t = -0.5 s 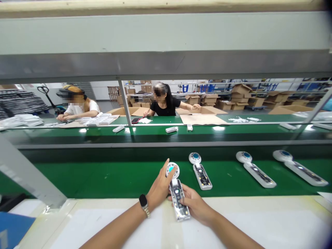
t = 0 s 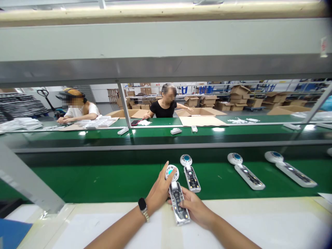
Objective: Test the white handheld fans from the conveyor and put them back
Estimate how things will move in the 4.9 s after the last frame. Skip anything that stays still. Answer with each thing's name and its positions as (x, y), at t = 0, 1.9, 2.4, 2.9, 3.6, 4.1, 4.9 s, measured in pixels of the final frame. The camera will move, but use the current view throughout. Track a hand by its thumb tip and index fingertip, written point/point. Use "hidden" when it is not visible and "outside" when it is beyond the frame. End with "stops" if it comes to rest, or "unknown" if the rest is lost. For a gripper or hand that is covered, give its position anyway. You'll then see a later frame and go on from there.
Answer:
white handheld fan: (177, 196) (41, 245) stops
white handheld fan: (190, 174) outside (133, 211) (159, 191) (157, 191) (162, 191) (163, 192)
white handheld fan: (246, 172) (246, 172) (246, 172) (185, 176) (177, 187) (178, 190) (180, 189)
left hand: (167, 185)/(176, 169) outside/(106, 217) unknown

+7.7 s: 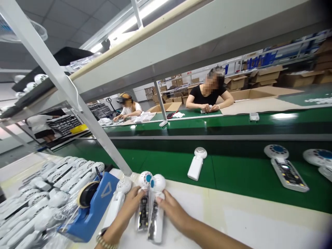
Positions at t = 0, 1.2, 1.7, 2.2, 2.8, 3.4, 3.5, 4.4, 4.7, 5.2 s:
white handheld fan: (144, 203) (130, 184) stops
white handheld fan: (156, 210) (141, 190) stops
white handheld fan: (197, 165) (198, 172) (203, 175) (205, 177) stops
white handheld fan: (285, 168) (226, 175) (219, 176) (220, 175) (221, 174) (222, 177) stops
left hand: (148, 187)/(146, 188) (195, 160)/(202, 166) (207, 182)/(206, 169) (208, 183)/(209, 171) (209, 183)/(210, 171) (209, 183)/(209, 171) (209, 183)/(209, 171) (210, 183)/(209, 170) (212, 187)/(209, 168) (211, 182)/(208, 169)
right hand: (156, 196)/(155, 186) (224, 169)/(221, 166) (222, 180)/(219, 167) (223, 182)/(219, 168) (222, 180)/(219, 168) (223, 183)/(218, 169) (223, 183)/(218, 169) (223, 185)/(220, 169) (224, 189)/(219, 169) (225, 189)/(219, 169)

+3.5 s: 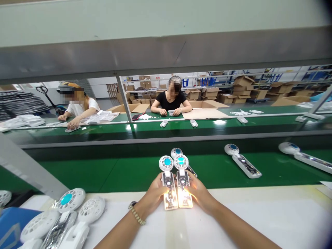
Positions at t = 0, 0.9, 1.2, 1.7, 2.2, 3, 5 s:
white handheld fan: (169, 183) (169, 182) (169, 181) (169, 182) (169, 183) (169, 184) outside
white handheld fan: (183, 182) (183, 181) (183, 182) (183, 181) (183, 182) (183, 183) (123, 228)
left hand: (172, 188)/(172, 175) (173, 188)/(172, 174) (174, 193)/(172, 172) (173, 187)/(171, 173) (174, 188)/(172, 174) (173, 192)/(172, 174) (96, 200)/(93, 190)
right hand: (184, 186)/(180, 171) (184, 187)/(181, 171) (185, 192)/(181, 171) (186, 191)/(181, 171) (185, 191)/(181, 172) (184, 192)/(181, 171) (130, 221)/(136, 231)

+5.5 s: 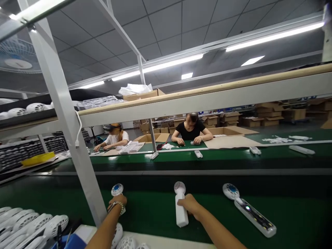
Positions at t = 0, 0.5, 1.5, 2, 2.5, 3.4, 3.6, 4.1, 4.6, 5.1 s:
white handheld fan: (181, 205) (174, 212) outside outside outside stops
white handheld fan: (181, 204) (233, 230) (242, 247) outside outside outside stops
right hand: (179, 203)/(180, 201) (225, 224)/(221, 219) (241, 241)/(234, 232) outside/(234, 245) outside/(229, 248) outside outside outside stops

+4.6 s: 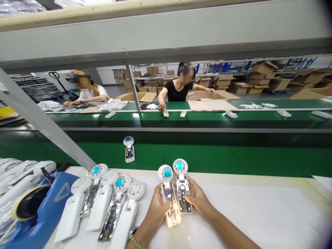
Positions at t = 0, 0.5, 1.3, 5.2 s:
white handheld fan: (73, 210) (73, 210) (73, 210) (94, 195)
white handheld fan: (92, 191) (92, 191) (92, 191) (105, 187)
white handheld fan: (169, 196) (170, 196) (168, 203) hidden
white handheld fan: (183, 187) (184, 186) (182, 196) hidden
left hand: (174, 200)/(169, 184) (174, 202)/(169, 184) (176, 206)/(169, 184) (118, 218)/(114, 190)

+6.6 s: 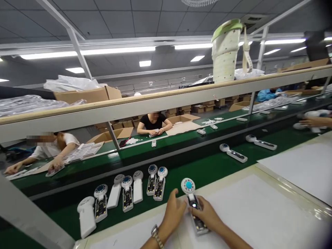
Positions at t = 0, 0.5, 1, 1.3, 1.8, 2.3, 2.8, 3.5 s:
white handheld fan: (194, 205) (174, 198) (175, 204) (164, 204) (164, 201) stops
white handheld fan: (233, 154) (233, 154) (204, 162) (168, 190) (165, 184) (159, 185) (163, 182) (169, 181)
left hand: (185, 199)/(180, 190) (177, 198)/(175, 198) (176, 207)/(175, 199) (167, 203)/(164, 196) (168, 204)/(165, 194) stops
right hand: (190, 206)/(189, 198) (222, 161)/(223, 159) (207, 164)/(209, 166) (176, 199)/(177, 192) (175, 194)/(173, 192) (176, 196)/(173, 192) (176, 195)/(173, 191) (177, 199)/(174, 190)

